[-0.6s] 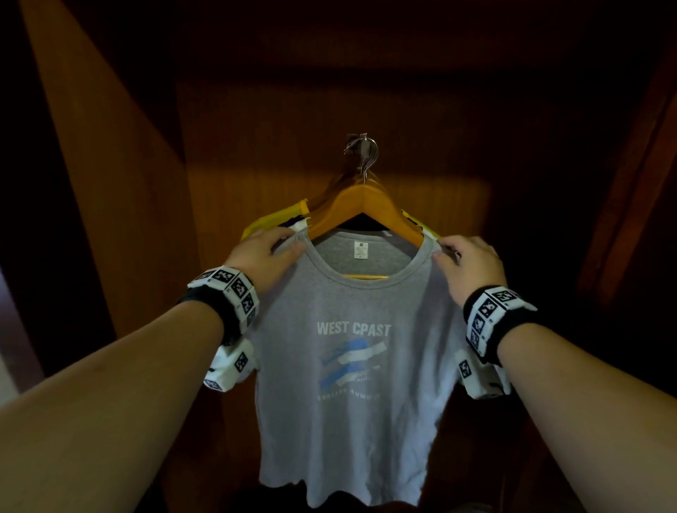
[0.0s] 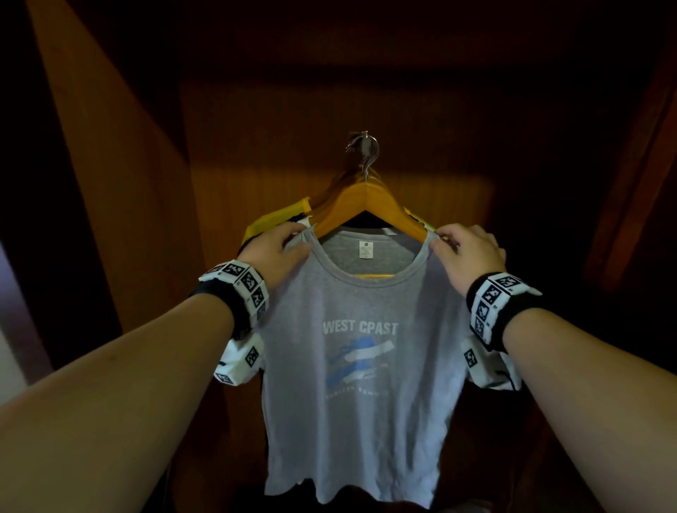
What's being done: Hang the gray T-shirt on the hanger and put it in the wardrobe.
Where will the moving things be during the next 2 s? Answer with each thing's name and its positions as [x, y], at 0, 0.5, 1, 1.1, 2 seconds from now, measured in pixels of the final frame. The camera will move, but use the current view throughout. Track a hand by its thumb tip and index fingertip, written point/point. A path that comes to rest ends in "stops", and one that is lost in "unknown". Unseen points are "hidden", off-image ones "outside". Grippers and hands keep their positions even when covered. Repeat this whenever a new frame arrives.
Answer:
left hand: [308, 239]/[307, 226] [318, 240]/[315, 229] [299, 246]/[299, 221] [295, 249]/[295, 227] [253, 277]/[244, 240]
right hand: [434, 237]/[437, 235] [430, 235]/[429, 223] [433, 239]/[432, 227] [432, 246]/[429, 231] [423, 266]/[441, 245]

